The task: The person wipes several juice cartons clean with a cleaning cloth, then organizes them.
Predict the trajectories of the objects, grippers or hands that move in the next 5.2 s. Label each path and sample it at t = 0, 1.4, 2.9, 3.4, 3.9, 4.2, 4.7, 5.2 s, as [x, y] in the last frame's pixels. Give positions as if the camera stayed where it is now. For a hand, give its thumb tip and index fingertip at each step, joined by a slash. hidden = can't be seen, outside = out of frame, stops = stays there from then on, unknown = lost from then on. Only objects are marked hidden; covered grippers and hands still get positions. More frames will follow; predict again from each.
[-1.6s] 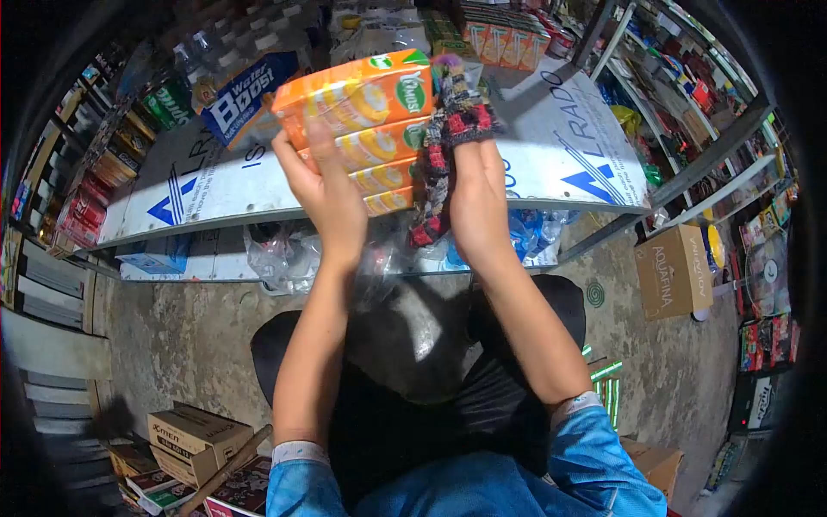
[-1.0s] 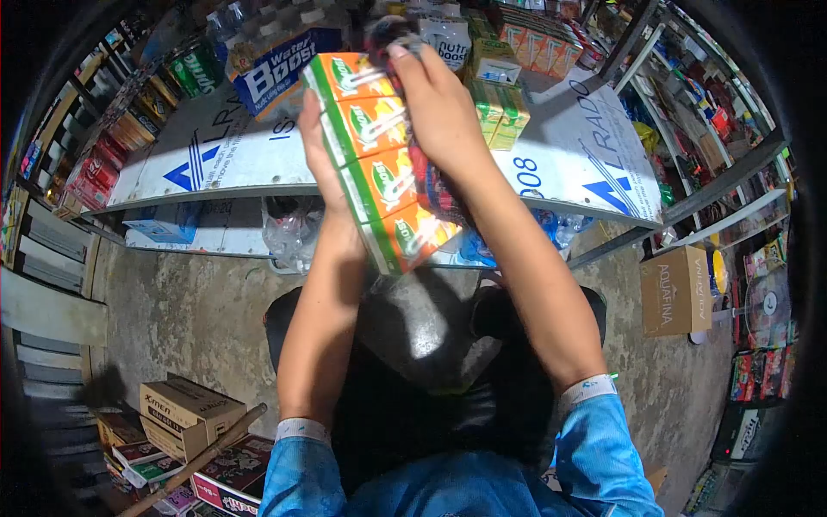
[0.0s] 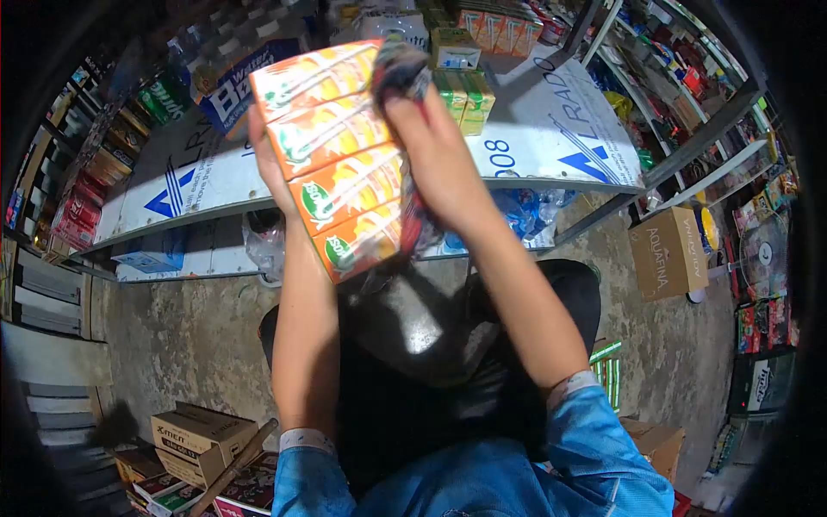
multicolored patterned cleaning cloth: [404, 110] hidden [523, 145] [523, 145] [523, 145] [523, 145] [518, 142] [468, 91]
orange and green juice carton four-pack: [336, 155] [668, 194] [605, 338] stops
orange and green juice carton four-pack: [498, 32] [498, 32] [498, 32] [493, 30] [532, 46] [434, 79] [388, 103] [423, 115]
left hand: [243, 115]/[303, 73] [677, 243]/[656, 159] [614, 208]/[605, 178] [447, 123]/[458, 118] [394, 105]/[407, 102] [425, 87]/[390, 67] [408, 101]/[325, 58] [455, 139]/[373, 41]
right hand: [387, 106]/[384, 87] [594, 245]/[664, 204] [648, 211]/[652, 203] [492, 36]/[490, 7] [569, 55]/[546, 35] [486, 103]/[451, 100] [529, 145]/[544, 125] [487, 91]/[469, 51]

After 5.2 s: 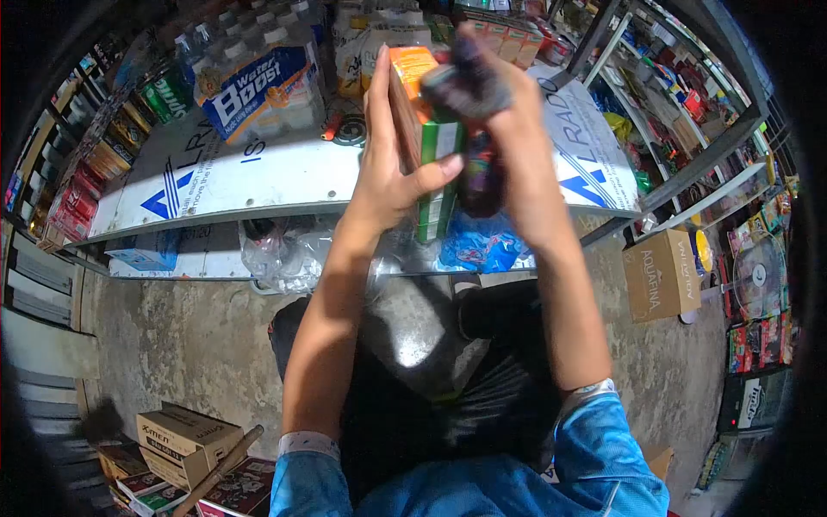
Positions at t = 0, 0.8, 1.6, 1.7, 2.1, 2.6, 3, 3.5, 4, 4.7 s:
multicolored patterned cleaning cloth: [473, 114] [437, 128] [428, 60] [424, 45] [448, 90] [420, 113] [408, 137] [414, 109] [446, 167] [337, 115]
orange and green juice carton four-pack: [426, 136] [388, 134] [423, 163] [438, 148] [452, 137] [449, 133] [470, 126] [471, 114] [458, 154] [354, 122]
left hand: [457, 163]/[380, 56] [349, 140]/[365, 91] [391, 115]/[391, 61] [393, 119]/[404, 60] [371, 120]/[424, 57] [358, 122]/[426, 57] [399, 124]/[426, 52] [437, 97]/[418, 52] [400, 82]/[389, 75] [304, 106]/[327, 66]
right hand: [492, 117]/[477, 74] [430, 155]/[415, 166] [441, 88]/[426, 58] [447, 79]/[433, 54] [468, 84]/[449, 74] [447, 108]/[417, 112] [437, 159]/[418, 133] [433, 192]/[431, 148] [467, 141]/[440, 133] [371, 110]/[340, 126]

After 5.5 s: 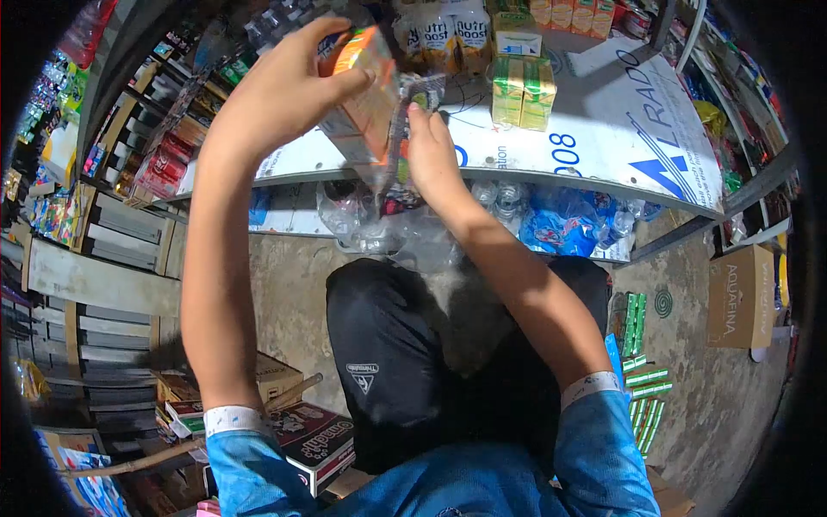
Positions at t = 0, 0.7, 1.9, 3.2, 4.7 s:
multicolored patterned cleaning cloth: [413, 116] [343, 83] hidden [565, 114] [565, 114]
orange and green juice carton four-pack: [362, 103] hidden [456, 109] [648, 359] [646, 343]
left hand: [360, 76]/[348, 30] [352, 98]/[366, 40] [365, 102]/[358, 62] [661, 343]/[676, 326] [461, 96]/[449, 66]
right hand: [417, 102]/[409, 122] [382, 123]/[383, 124] [722, 204]/[733, 142] [659, 351]/[668, 358] [609, 7]/outside

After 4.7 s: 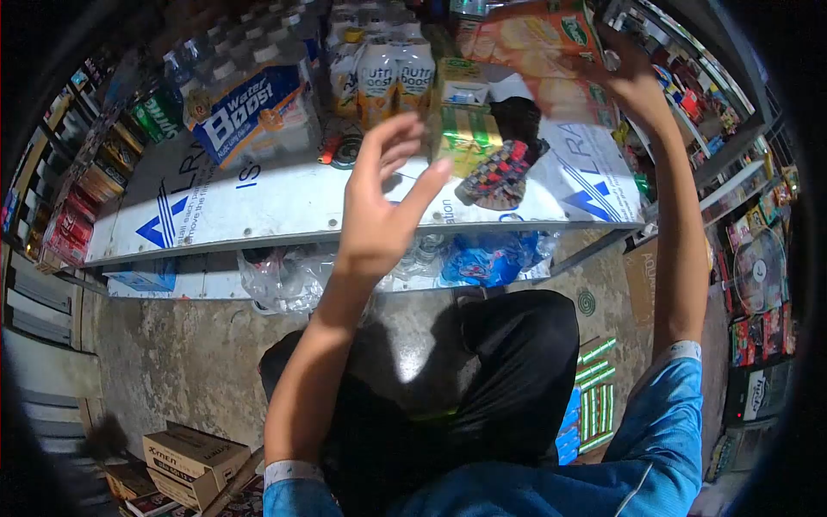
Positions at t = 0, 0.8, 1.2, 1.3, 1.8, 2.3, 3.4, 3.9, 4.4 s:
multicolored patterned cleaning cloth: [507, 158] [533, 149] [461, 137] [428, 159] [447, 186] [449, 160] [390, 178] [401, 195] [401, 148]
orange and green juice carton four-pack: [543, 62] [393, 147] [382, 150] [361, 140] [435, 146] [425, 147] [353, 157] [369, 98] [370, 90]
left hand: [442, 163]/[419, 125] [360, 103]/[335, 95] [347, 85]/[337, 89] [307, 93]/[308, 92] [417, 117]/[399, 84] [394, 116]/[376, 103] [295, 106]/[277, 109] [351, 123]/[327, 77] [342, 116]/[336, 71]
right hand: [569, 64]/[573, 31] [546, 144]/[552, 134] [503, 130]/[493, 95] [453, 153]/[439, 125] [466, 125]/[437, 105] [429, 155]/[430, 108] [407, 187]/[397, 129] [400, 221]/[384, 124] [370, 178]/[374, 106]

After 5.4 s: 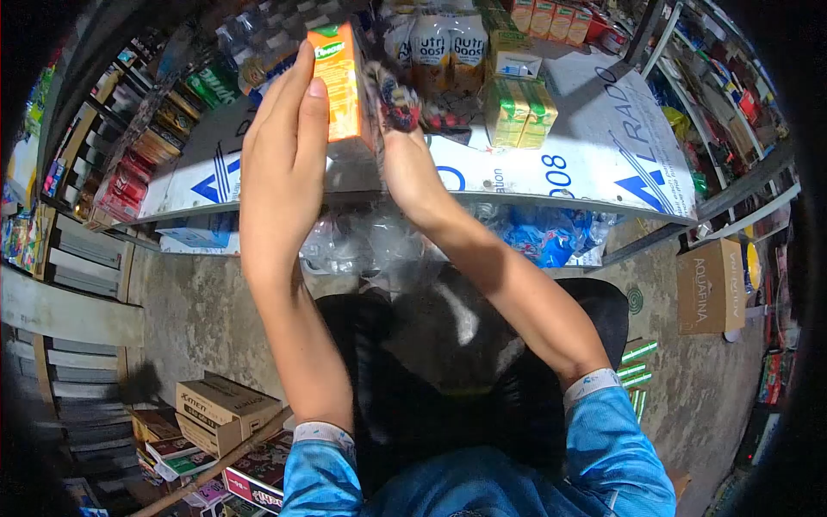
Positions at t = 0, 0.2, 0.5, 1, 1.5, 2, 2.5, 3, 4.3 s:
multicolored patterned cleaning cloth: [407, 103] [390, 91] [378, 84] [465, 92] [434, 158] [475, 154] [576, 112] [487, 132] [441, 120]
orange and green juice carton four-pack: [341, 90] [328, 93] [318, 99] [325, 126] [326, 125] [354, 123] [409, 112] [440, 114] [399, 91]
left hand: [315, 86]/[305, 52] [304, 88]/[296, 53] [285, 100]/[283, 63] [284, 95]/[282, 52] [282, 104]/[304, 54] [360, 139]/[369, 42] [386, 90]/[365, 30] [455, 95]/[423, 46] outside/[378, 18]
right hand: [366, 114]/[359, 81] [355, 110]/[359, 66] [350, 127]/[349, 84] [474, 63]/[457, 49] [434, 157]/[430, 148] [490, 140]/[473, 118] [627, 70]/[595, 57] [504, 118]/[488, 126] [415, 147]/[429, 90]

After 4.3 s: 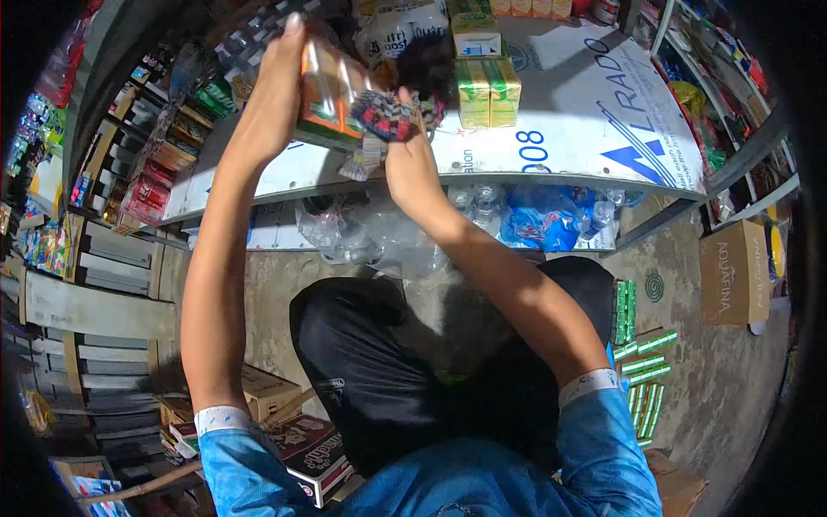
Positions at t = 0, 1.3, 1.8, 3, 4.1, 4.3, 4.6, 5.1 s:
multicolored patterned cleaning cloth: [394, 110] [369, 110] [368, 101] [361, 93] [382, 138] [324, 137] [370, 106] [382, 143]
orange and green juice carton four-pack: [333, 93] [320, 106] [298, 131] [331, 98] [349, 111] stops
left hand: [291, 23]/[314, 32] [352, 117]/[301, 33] [357, 142]/[289, 40] [380, 109]/[313, 18] [347, 144]/[298, 25] [323, 81]/[317, 29] [340, 76]/[339, 22] [320, 75]/[312, 55]
right hand: [373, 138]/[378, 84] [376, 113]/[378, 70] [407, 24]/[359, 15] [367, 101]/[366, 74] [366, 118]/[369, 95] [347, 125]/[350, 83] [380, 109]/[393, 82] [406, 122]/[407, 93]

